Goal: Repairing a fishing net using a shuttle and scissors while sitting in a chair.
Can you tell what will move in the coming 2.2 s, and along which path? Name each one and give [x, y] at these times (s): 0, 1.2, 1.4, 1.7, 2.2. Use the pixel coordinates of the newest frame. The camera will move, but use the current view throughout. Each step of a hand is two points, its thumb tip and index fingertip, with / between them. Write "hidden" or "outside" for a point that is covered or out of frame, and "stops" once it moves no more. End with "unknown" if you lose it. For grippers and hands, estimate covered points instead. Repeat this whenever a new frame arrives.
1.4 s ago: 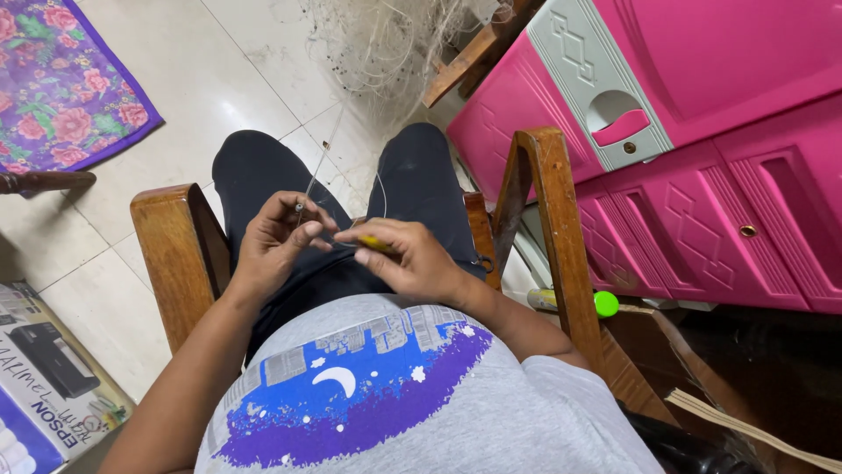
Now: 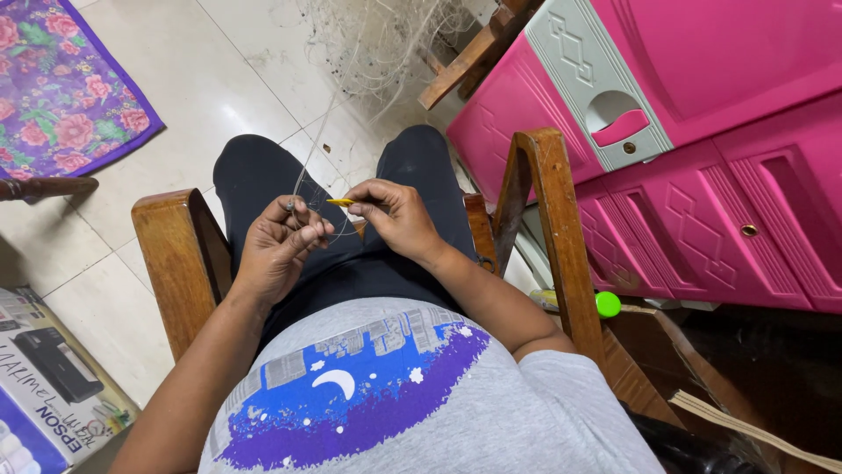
yellow netting shuttle: [347, 201] [361, 279] [392, 261] [373, 250] [383, 250]
left hand: [315, 230]/[304, 209] [318, 214]/[305, 211] [321, 216]/[305, 213] [316, 213]/[299, 212] [305, 211]/[290, 211]
right hand: [346, 206]/[340, 198] [370, 308]/[358, 312] [374, 285]/[356, 277] [348, 253]/[341, 225] [358, 244]/[350, 235]

